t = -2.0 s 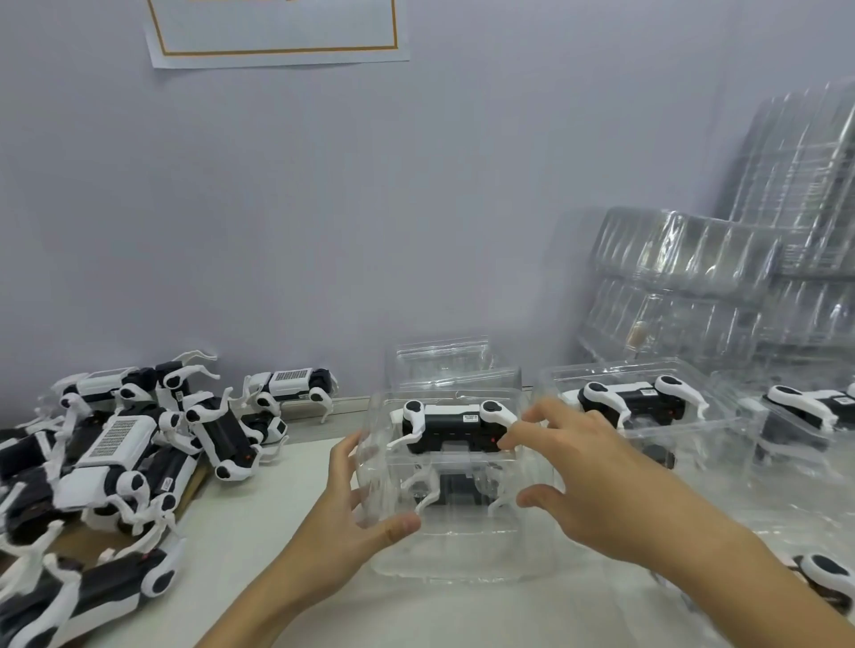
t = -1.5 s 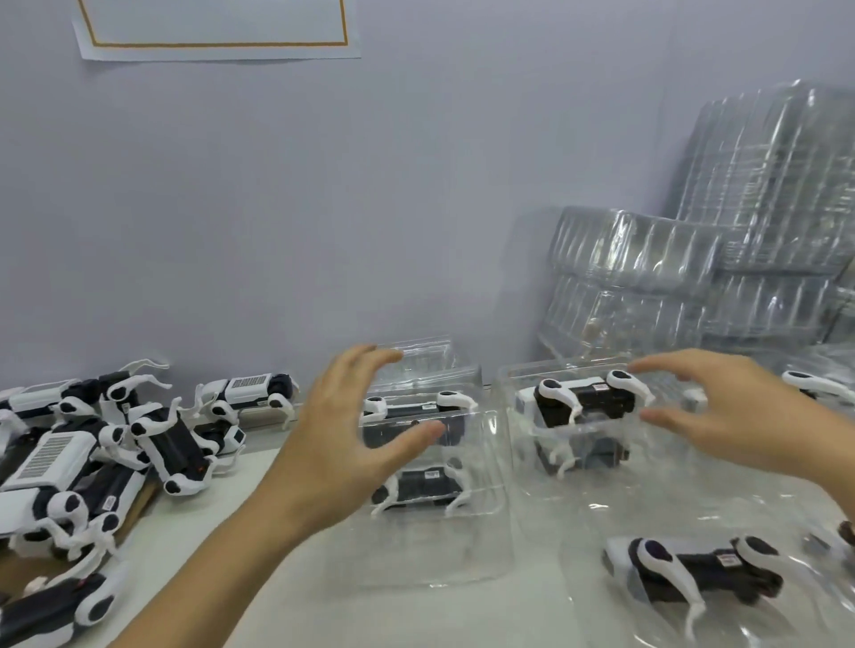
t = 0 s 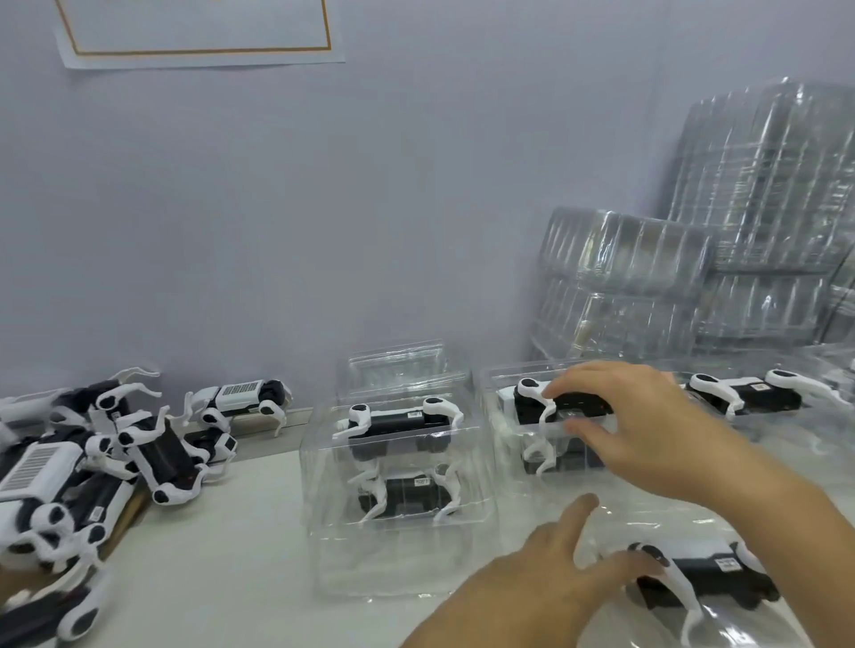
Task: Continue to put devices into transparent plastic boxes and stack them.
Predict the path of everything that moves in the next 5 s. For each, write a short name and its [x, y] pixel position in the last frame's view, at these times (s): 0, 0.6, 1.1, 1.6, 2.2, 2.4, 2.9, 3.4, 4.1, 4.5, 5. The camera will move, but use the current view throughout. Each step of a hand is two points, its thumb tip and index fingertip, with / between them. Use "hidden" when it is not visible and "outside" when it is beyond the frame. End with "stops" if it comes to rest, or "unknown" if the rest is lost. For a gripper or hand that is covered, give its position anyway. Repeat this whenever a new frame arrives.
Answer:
small stack of empty clear plastic boxes: [398, 370] [398, 370] [398, 370] [374, 393] [355, 401] [334, 406] [286, 405] [280, 408] [304, 401] [327, 387] [234, 414]
clear plastic clamshell box: hidden hidden hidden hidden hidden hidden hidden hidden [355, 331] [343, 308] [207, 306]
right hand: [561, 416]/[536, 387] [478, 433]/[454, 411] [405, 389]/[384, 378] [331, 364]/[361, 375] [344, 376]/[344, 374] [324, 366]/[329, 364] [282, 348]/[310, 362] [272, 364]/[306, 350] [311, 278]/[335, 284] [313, 250]/[319, 266] [179, 317]/[180, 276]

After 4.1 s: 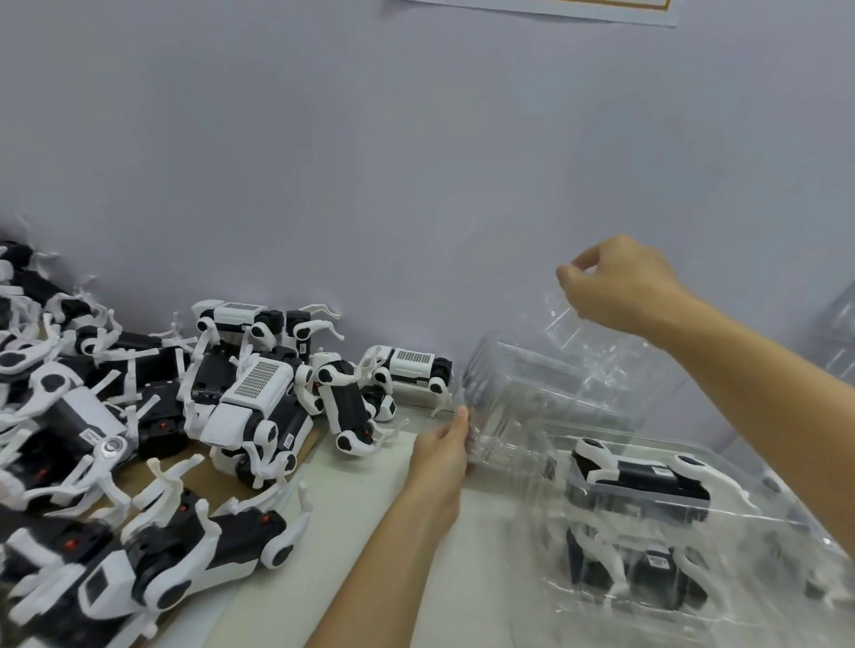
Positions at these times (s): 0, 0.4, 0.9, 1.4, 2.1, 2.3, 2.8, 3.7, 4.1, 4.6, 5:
small stack of empty clear plastic boxes: [534, 404] [572, 398] [700, 439] stops
clear plastic clamshell box: [594, 341] [619, 312] [525, 257] [483, 229] [383, 445] [401, 486] [448, 508] [471, 433] [574, 370] [541, 420] [501, 480]
black and white robot dog: [203, 552] [203, 552] [203, 552] [203, 552] [203, 552] [203, 552] [203, 552] [203, 552] [168, 558] [282, 479] [238, 397]
left hand: [464, 410]/[477, 422] [481, 418]/[506, 416] [419, 287]/[450, 301] [337, 265]/[319, 287] [281, 350]/[263, 339] [332, 374]/[319, 367] [367, 394]/[375, 413] [254, 322]/[305, 344] [316, 527]/[342, 493] [316, 396]/[335, 383] [192, 318]/[185, 295]
right hand: [571, 268]/[579, 281] [604, 237]/[598, 257] [500, 278]/[503, 231] [321, 412]/[321, 311] [488, 416]/[494, 354] [455, 413]/[468, 345] [455, 411]/[454, 349] [498, 401]/[496, 381] [596, 368]/[571, 344] [547, 383]/[535, 365] [497, 418]/[493, 405]

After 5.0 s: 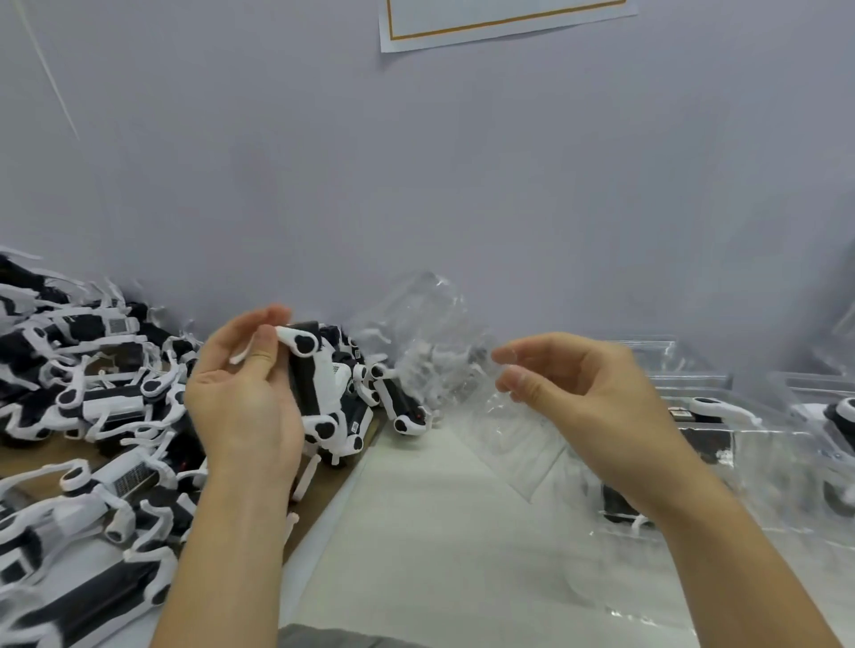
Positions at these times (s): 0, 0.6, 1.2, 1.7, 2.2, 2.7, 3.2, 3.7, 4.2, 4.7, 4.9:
clear plastic clamshell box: [461, 381] [430, 503] [455, 502] [455, 502] [455, 502] [455, 502] [455, 502] [455, 502] [455, 502] [429, 515] [425, 517]
black and white robot dog: [310, 385] [293, 348] [437, 359] [444, 350] [439, 345] [441, 342] [466, 334] [444, 367] [468, 374] [445, 385] [433, 379]
left hand: [272, 330]/[266, 313] [225, 295]/[211, 279] [366, 303]/[368, 287] [377, 322]/[394, 294] [454, 355]/[453, 339] [441, 345]/[470, 324] [423, 393]/[399, 316] [392, 339]/[409, 330] [385, 336]/[392, 321] [385, 442]/[385, 415] [384, 458]/[390, 428]
right hand: [499, 372]/[493, 362] [446, 531]/[441, 515] [415, 437]/[426, 378] [441, 395]/[445, 369] [503, 347]/[473, 340] [475, 369]/[479, 329] [497, 355]/[506, 338] [467, 392]/[472, 360] [458, 399]/[461, 375] [455, 409]/[454, 392] [451, 388]/[448, 374]

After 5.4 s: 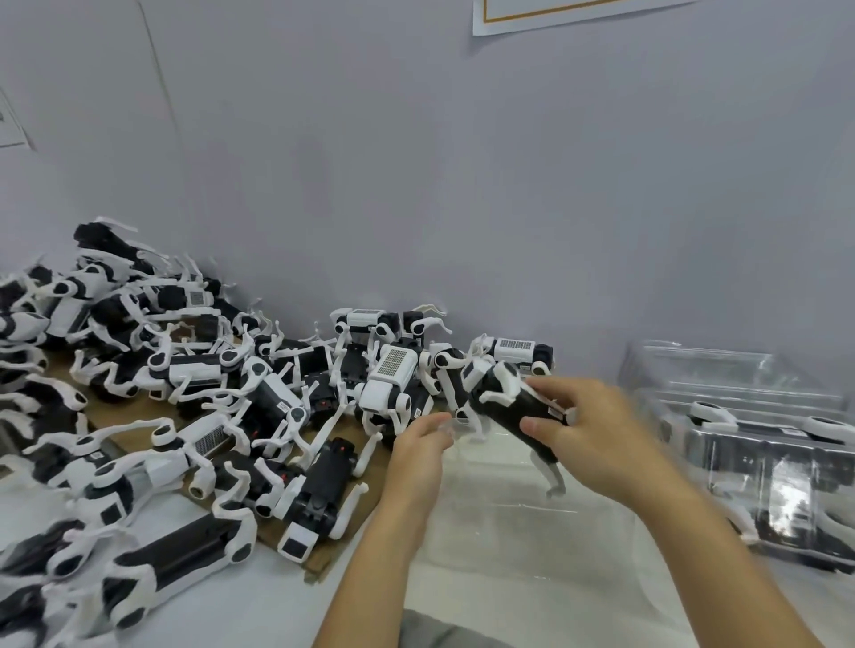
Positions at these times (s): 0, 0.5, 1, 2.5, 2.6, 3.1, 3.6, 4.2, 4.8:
black and white robot dog: [514, 404] [513, 440] [512, 449] [508, 465] [507, 464] [503, 470] stops
left hand: [450, 436]/[461, 417] [460, 440]/[471, 420] [464, 418]/[468, 424] [458, 441]/[452, 418] [460, 442]/[452, 418] [453, 456]/[453, 428] [499, 451]/[505, 432] [481, 451]/[491, 434] [489, 476]/[482, 450]
right hand: [523, 420]/[508, 399] [516, 450]/[492, 410] [517, 458]/[493, 421] [524, 469]/[490, 437] [523, 469]/[491, 436] [522, 473]/[488, 442] [521, 471]/[487, 440] [517, 471]/[500, 434] [521, 473]/[500, 436]

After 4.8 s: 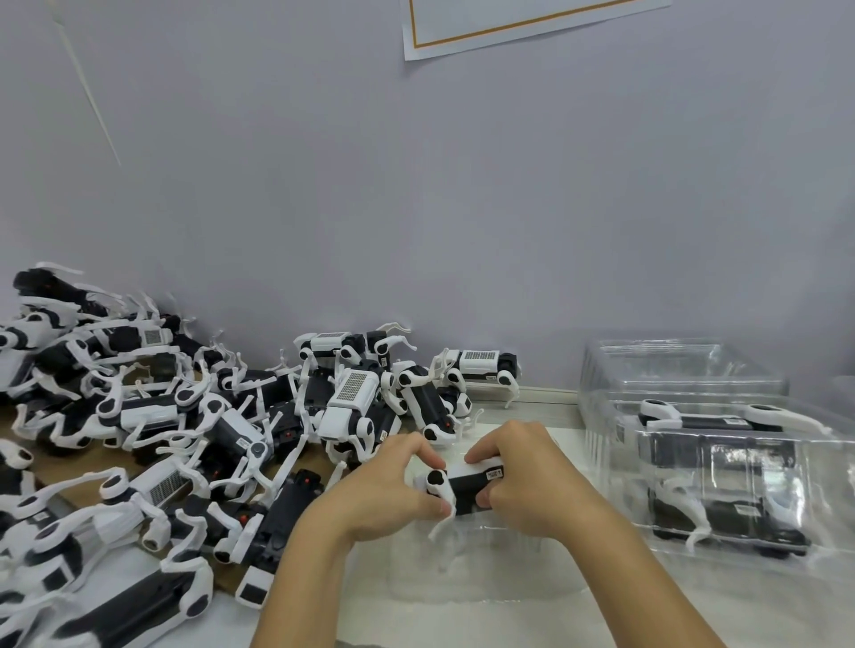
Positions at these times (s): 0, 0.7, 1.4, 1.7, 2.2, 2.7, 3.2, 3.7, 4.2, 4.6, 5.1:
left hand: [453, 494]/[445, 469] [482, 486]/[469, 455] [478, 484]/[468, 454] [473, 485]/[468, 457] [478, 485]/[469, 458] [478, 488]/[468, 459] [461, 460]/[436, 437] [458, 450]/[435, 432] [457, 451]/[435, 434] [456, 451]/[434, 432] [451, 447]/[393, 445]
right hand: [486, 487]/[464, 451] [487, 487]/[461, 457] [503, 409]/[507, 441] [505, 441]/[511, 468] [532, 509]/[506, 464] [528, 492]/[499, 464] [534, 473]/[519, 463] [466, 477]/[470, 452] [483, 476]/[473, 453] [531, 478]/[500, 471] [488, 453]/[475, 430]

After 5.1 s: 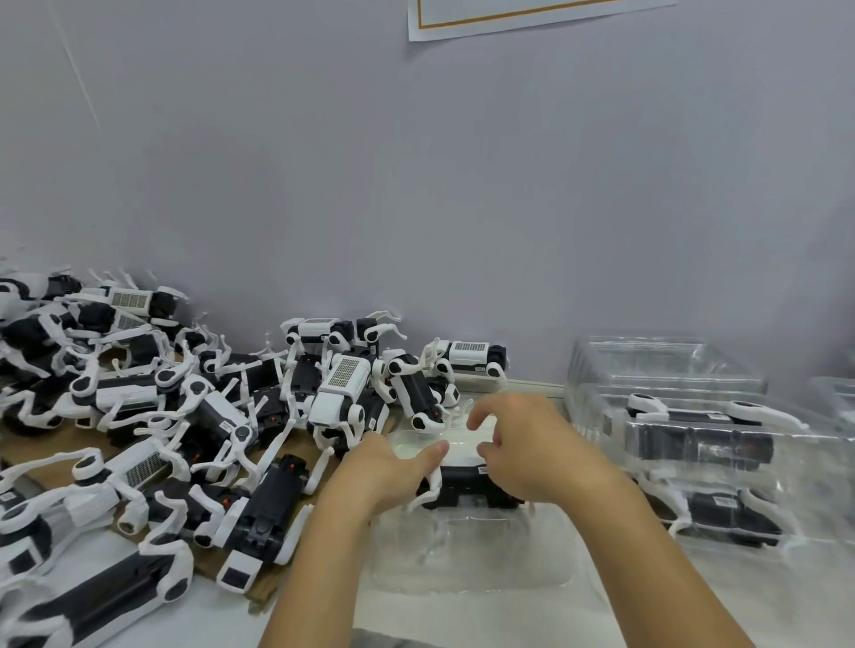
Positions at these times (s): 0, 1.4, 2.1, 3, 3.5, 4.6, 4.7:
clear plastic clamshell box: [473, 524] [483, 504] [485, 494] [465, 360] [394, 324] [477, 406] [474, 419]
black and white robot dog: [468, 484] [477, 492] [474, 474] [461, 361] [411, 325] [467, 403] [464, 419]
left hand: [440, 435]/[381, 433] [507, 559]/[508, 458] [516, 518]/[496, 443] [501, 417]/[462, 340] [347, 334]/[407, 330] [492, 463]/[489, 372] [484, 486]/[483, 388]
right hand: [478, 442]/[465, 419] [516, 411]/[477, 373] [491, 396]/[461, 376] [539, 331]/[509, 305] [524, 316]/[496, 301] [647, 217]/[615, 182] [645, 219]/[613, 184]

